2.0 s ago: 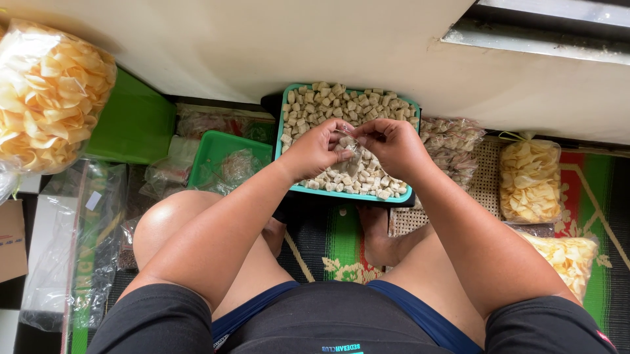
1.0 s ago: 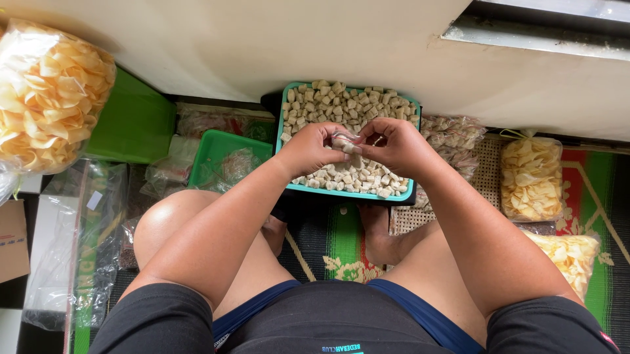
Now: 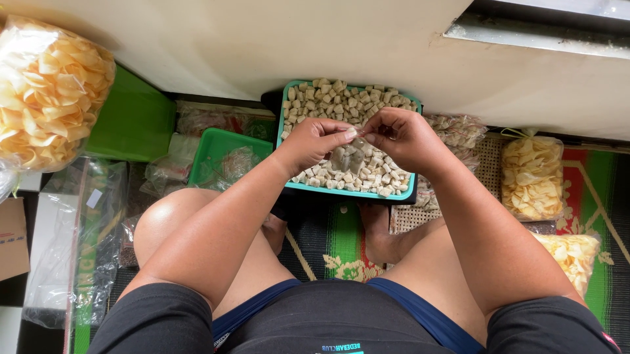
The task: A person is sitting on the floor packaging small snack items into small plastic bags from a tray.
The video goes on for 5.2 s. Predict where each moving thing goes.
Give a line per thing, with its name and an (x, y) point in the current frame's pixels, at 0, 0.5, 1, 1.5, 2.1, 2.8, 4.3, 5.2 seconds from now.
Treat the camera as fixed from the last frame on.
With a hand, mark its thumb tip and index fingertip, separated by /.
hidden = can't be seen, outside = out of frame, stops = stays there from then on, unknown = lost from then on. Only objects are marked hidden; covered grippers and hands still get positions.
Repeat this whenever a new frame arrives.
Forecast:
small clear bag filled with snacks: (348, 154) (346, 150) (347, 151) (350, 145) (401, 135) (504, 159) hidden hidden
left hand: (354, 135)/(357, 129) (348, 123)/(354, 124) (354, 132)/(354, 127) (350, 124)/(349, 121) (345, 131)/(345, 127) (354, 152)/(354, 146) (359, 144)/(359, 134) (181, 94)/(189, 99)
right hand: (365, 137)/(363, 133) (362, 139)/(357, 139) (358, 137)/(358, 132) (354, 128)/(355, 125) (407, 121)/(409, 118) (512, 149)/(512, 146) (459, 115)/(456, 112) (355, 157)/(362, 153)

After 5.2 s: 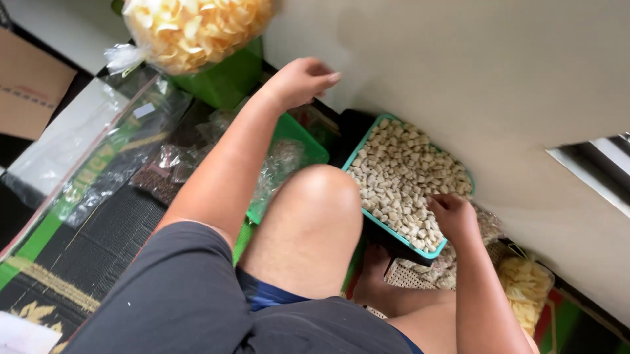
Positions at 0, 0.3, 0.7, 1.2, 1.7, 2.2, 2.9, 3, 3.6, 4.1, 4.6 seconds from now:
left hand: (339, 77)/(333, 83) (257, 151)/(253, 150) (285, 160)/(280, 148) (270, 152)/(269, 154) (275, 145)/(272, 147) (275, 141)/(272, 142) (265, 134)/(263, 134) (264, 133)/(262, 135) (278, 156)/(276, 152) (268, 142)/(263, 140) (264, 142)/(268, 138)
right hand: (428, 200)/(430, 199) (424, 206)/(425, 210) (414, 201)/(414, 202) (421, 203)/(420, 204) (422, 204)/(422, 205) (421, 199)/(420, 199) stops

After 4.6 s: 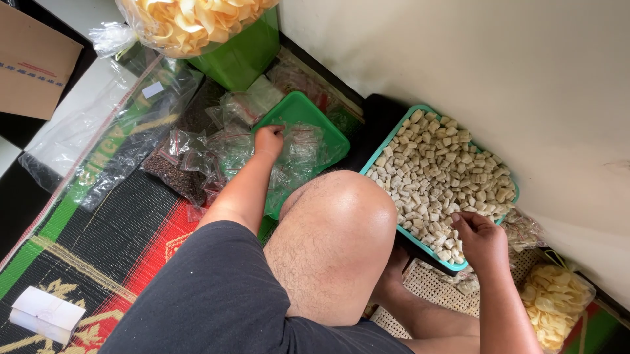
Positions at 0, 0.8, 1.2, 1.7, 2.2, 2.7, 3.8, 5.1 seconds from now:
small empty clear zip bag: hidden hidden hidden (322, 135) (501, 139) (551, 200) (523, 214) (513, 214)
left hand: (280, 132)/(284, 127) (284, 140)/(273, 119) (291, 153)/(268, 108) (320, 125)/(317, 122) (524, 128)/(499, 123) (564, 218)/(540, 158) (532, 246)/(550, 200) (514, 209)/(531, 196)
right hand: (455, 217)/(453, 217) (452, 217)/(451, 216) (453, 216)/(452, 215) (459, 215)/(458, 213) (520, 209)/(521, 199) (549, 214)/(547, 210) (536, 211)/(536, 207) (532, 219)/(526, 211)

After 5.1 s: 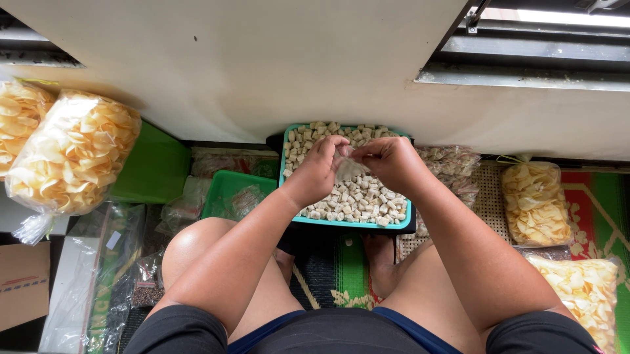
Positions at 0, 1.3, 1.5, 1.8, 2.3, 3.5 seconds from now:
small empty clear zip bag: (348, 163) (343, 170) (343, 171) (341, 172) (340, 174) (336, 173)
left hand: (343, 159)/(346, 144) (354, 183)/(349, 158) (355, 180)/(352, 159) (359, 182)/(354, 161) (360, 184)/(350, 165) (344, 175)/(340, 170)
right hand: (364, 157)/(355, 155) (349, 167)/(349, 166) (350, 168)/(354, 167) (347, 169)/(354, 166) (350, 168)/(344, 166) (363, 189)/(338, 175)

